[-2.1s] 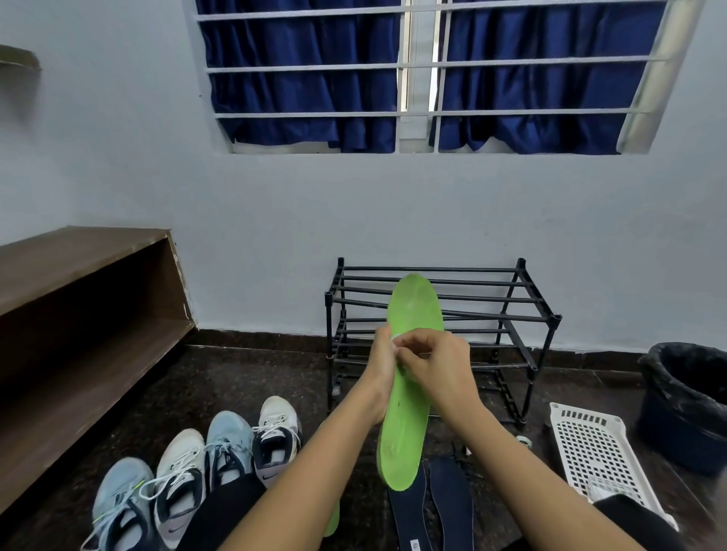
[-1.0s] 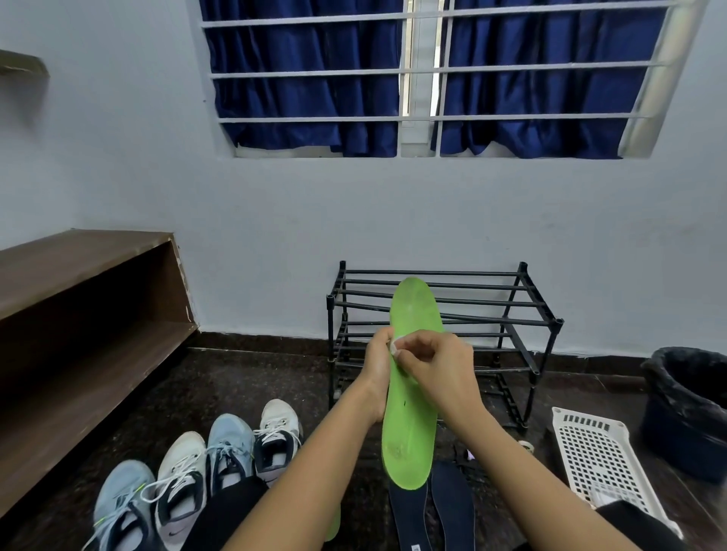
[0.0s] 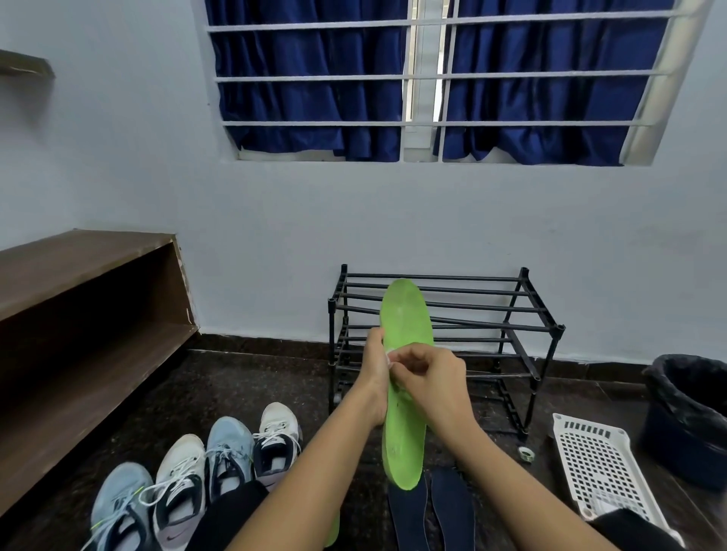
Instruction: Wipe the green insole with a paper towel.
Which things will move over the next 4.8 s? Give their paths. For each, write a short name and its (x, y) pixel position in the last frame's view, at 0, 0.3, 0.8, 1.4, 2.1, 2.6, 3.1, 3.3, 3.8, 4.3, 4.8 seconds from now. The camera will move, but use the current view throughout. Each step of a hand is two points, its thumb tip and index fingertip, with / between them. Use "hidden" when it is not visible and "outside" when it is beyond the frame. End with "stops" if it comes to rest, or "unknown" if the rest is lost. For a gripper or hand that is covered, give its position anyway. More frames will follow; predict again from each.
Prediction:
green insole: (406, 384) (416, 400) (409, 389) (409, 390) (409, 388) (419, 401) (413, 397) (419, 403) (410, 398) (407, 393) (421, 405)
wad of white paper towel: (389, 359) (403, 354) (391, 365) (391, 368) (390, 363) (401, 351) (397, 362) (401, 352) (395, 366) (391, 376) (408, 357)
left hand: (389, 331)/(422, 357) (405, 345)/(431, 364) (392, 336)/(419, 360) (391, 334)/(425, 359) (389, 329)/(427, 355) (406, 339)/(431, 360) (398, 335)/(426, 357) (406, 338)/(430, 358) (396, 333)/(423, 356) (389, 328)/(412, 348) (405, 334)/(445, 360)
right hand: (393, 366)/(386, 362) (405, 355)/(399, 351) (395, 368)/(388, 362) (395, 370)/(389, 364) (397, 366)/(388, 360) (409, 356)/(399, 351) (400, 363)/(394, 358) (409, 356)/(401, 350) (402, 369)/(394, 364) (398, 380)/(389, 374) (416, 362)/(406, 355)

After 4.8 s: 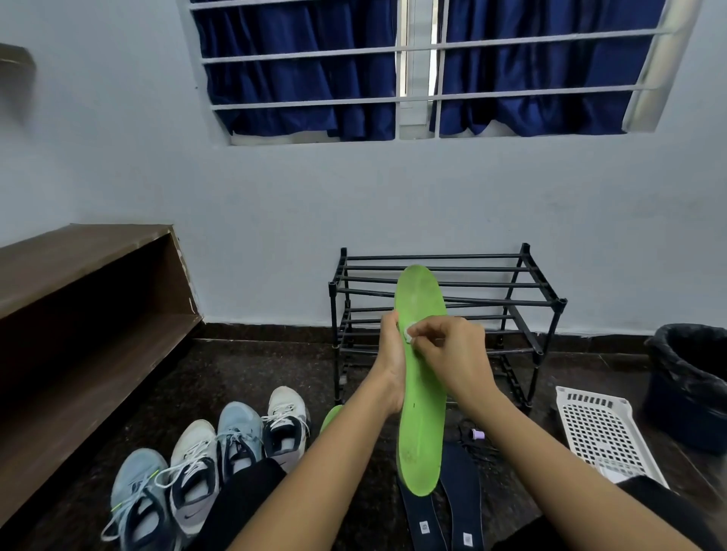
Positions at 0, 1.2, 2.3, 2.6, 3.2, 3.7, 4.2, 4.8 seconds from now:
green insole: (423, 381) (411, 379) (404, 372) (417, 379) (408, 374) (417, 385) (426, 386) (412, 376)
wad of white paper towel: (409, 335) (403, 349) (399, 360) (414, 349) (404, 362) (421, 342) (427, 337) (404, 362)
left hand: (405, 312)/(446, 336) (393, 304)/(417, 332) (388, 297)/(414, 320) (405, 304)/(430, 334) (392, 297)/(419, 323) (407, 307)/(439, 339) (410, 308)/(443, 335) (391, 301)/(422, 325)
right hand: (417, 339)/(407, 332) (414, 350)/(398, 347) (414, 357)/(396, 357) (427, 350)/(412, 348) (413, 362)/(400, 358) (431, 343)/(421, 339) (437, 338)/(424, 337) (417, 363)/(401, 360)

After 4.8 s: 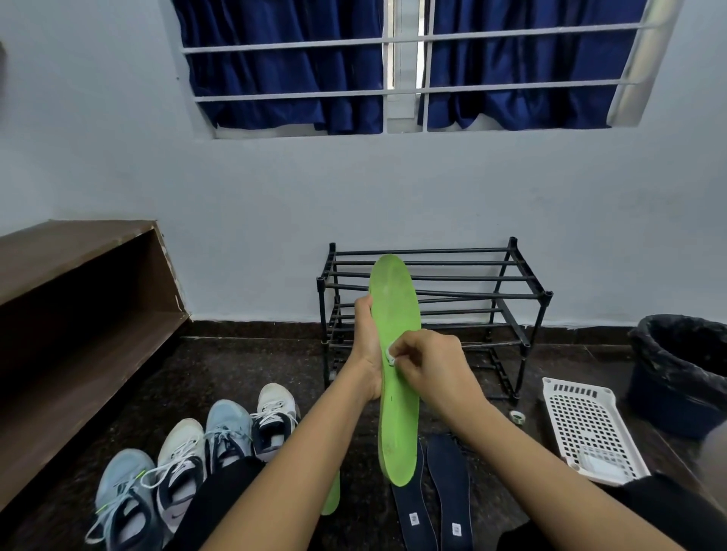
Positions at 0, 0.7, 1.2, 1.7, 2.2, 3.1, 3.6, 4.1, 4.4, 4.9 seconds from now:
green insole: (399, 370) (381, 363) (386, 371) (389, 377) (380, 371) (391, 374) (386, 381) (396, 395) (383, 389) (389, 389)
wad of white paper towel: (391, 357) (383, 337) (398, 319) (405, 325) (395, 349) (389, 334) (373, 348) (388, 334) (371, 353) (376, 351)
left hand: (377, 295)/(409, 319) (361, 287)/(385, 309) (372, 295)/(407, 319) (374, 298)/(412, 325) (364, 296)/(390, 321) (371, 298)/(404, 322) (367, 299)/(402, 324) (382, 313)/(418, 338) (369, 306)/(403, 332) (377, 306)/(409, 336)
right hand: (403, 357)/(387, 354) (399, 336)/(385, 337) (414, 317)/(400, 320) (422, 328)/(404, 330) (415, 347)/(402, 347) (397, 334)/(388, 332) (376, 350)/(369, 345) (389, 335)/(386, 331) (371, 353)/(369, 351) (378, 350)/(375, 349)

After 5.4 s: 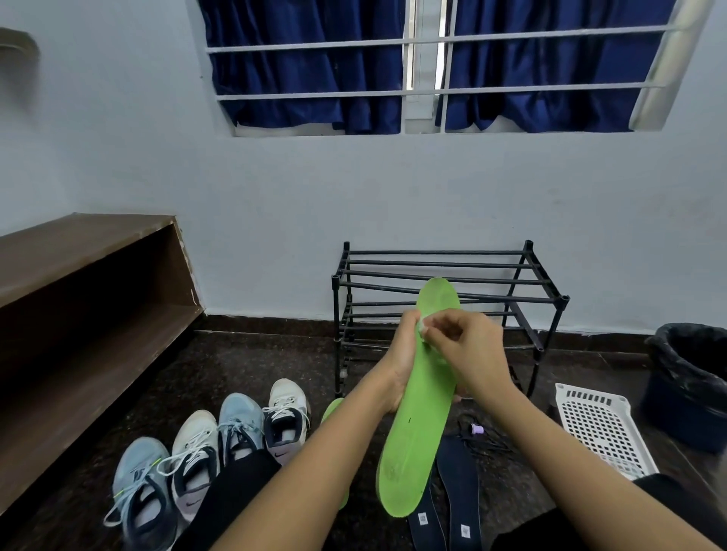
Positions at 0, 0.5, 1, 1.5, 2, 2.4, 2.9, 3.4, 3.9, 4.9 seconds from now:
wad of white paper towel: (421, 327) (423, 325) (406, 348) (402, 342) (423, 317) (406, 345) (405, 347) (429, 323) (425, 328) (412, 329)
left hand: (422, 313)/(463, 349) (427, 309)/(468, 344) (409, 303)/(448, 336) (403, 306)/(442, 336) (424, 314)/(467, 353) (409, 308)/(447, 339) (404, 306)/(448, 336) (429, 311)/(470, 339) (419, 308)/(457, 329) (404, 298)/(451, 325)
right hand: (424, 328)/(424, 327) (422, 325)/(424, 325) (404, 350)/(405, 345) (402, 346)/(398, 340) (422, 322)/(421, 316) (405, 345)/(404, 341) (407, 349)/(402, 343) (433, 325)/(429, 321) (427, 330)/(423, 326) (414, 332)/(411, 327)

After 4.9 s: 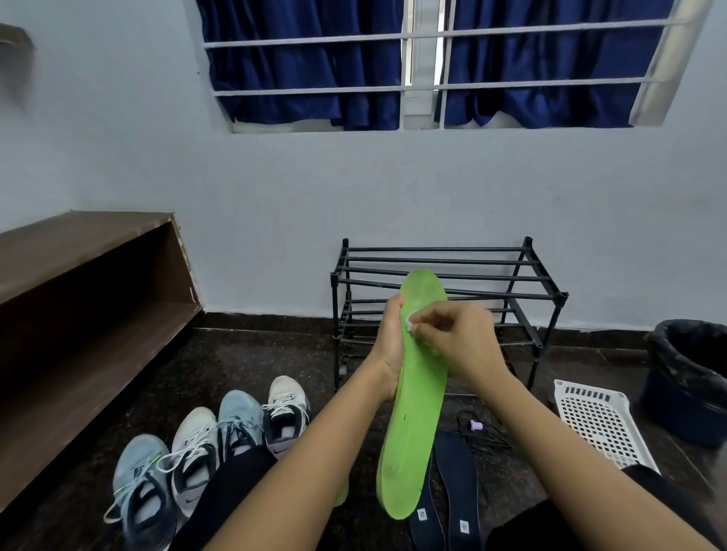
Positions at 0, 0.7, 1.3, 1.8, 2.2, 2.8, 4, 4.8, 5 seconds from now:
green insole: (419, 393) (416, 405) (433, 408) (417, 400) (425, 406) (439, 409) (414, 396) (419, 395) (428, 402)
wad of white paper towel: (410, 325) (410, 329) (427, 316) (406, 348) (416, 332) (438, 304) (396, 331) (402, 323) (419, 308)
left hand: (402, 294)/(449, 322) (403, 308)/(444, 333) (423, 313)/(465, 338) (407, 308)/(438, 331) (412, 310)/(451, 333) (432, 312)/(476, 338) (394, 293)/(441, 321) (401, 295)/(443, 321) (422, 304)/(460, 329)
right hand: (412, 329)/(408, 323) (411, 330)/(406, 325) (428, 320)/(426, 315) (407, 351)/(405, 346) (416, 337)/(414, 334) (439, 306)/(438, 301) (396, 338)/(394, 330) (407, 331)/(400, 322) (425, 315)/(421, 308)

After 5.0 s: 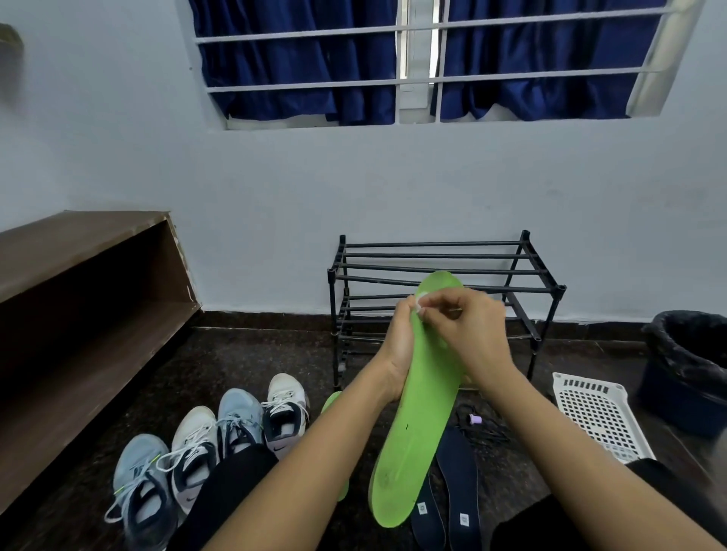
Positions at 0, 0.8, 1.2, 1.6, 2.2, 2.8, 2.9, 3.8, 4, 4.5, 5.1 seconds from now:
green insole: (427, 398) (434, 406) (440, 405) (425, 389) (429, 404) (424, 400) (427, 404) (415, 392) (406, 395) (397, 417) (395, 462)
wad of white paper towel: (417, 303) (434, 314) (453, 316) (431, 350) (459, 295) (412, 315) (422, 304) (425, 359) (416, 378) (431, 395) (405, 446)
left hand: (420, 299)/(459, 324) (428, 306)/(472, 335) (437, 306)/(483, 335) (414, 295)/(445, 320) (441, 307)/(483, 354) (401, 295)/(452, 321) (417, 300)/(467, 330) (398, 302)/(424, 322) (383, 310)/(413, 325) (365, 337)/(395, 354) (355, 392)/(388, 401)
right hand: (423, 310)/(419, 304) (434, 322)/(432, 315) (458, 319)/(453, 314) (434, 351)/(428, 351) (470, 299)/(461, 297) (415, 322)/(411, 313) (428, 308)/(424, 300) (423, 357)/(421, 357) (420, 379)/(415, 378) (431, 401)/(428, 381) (402, 444)/(394, 439)

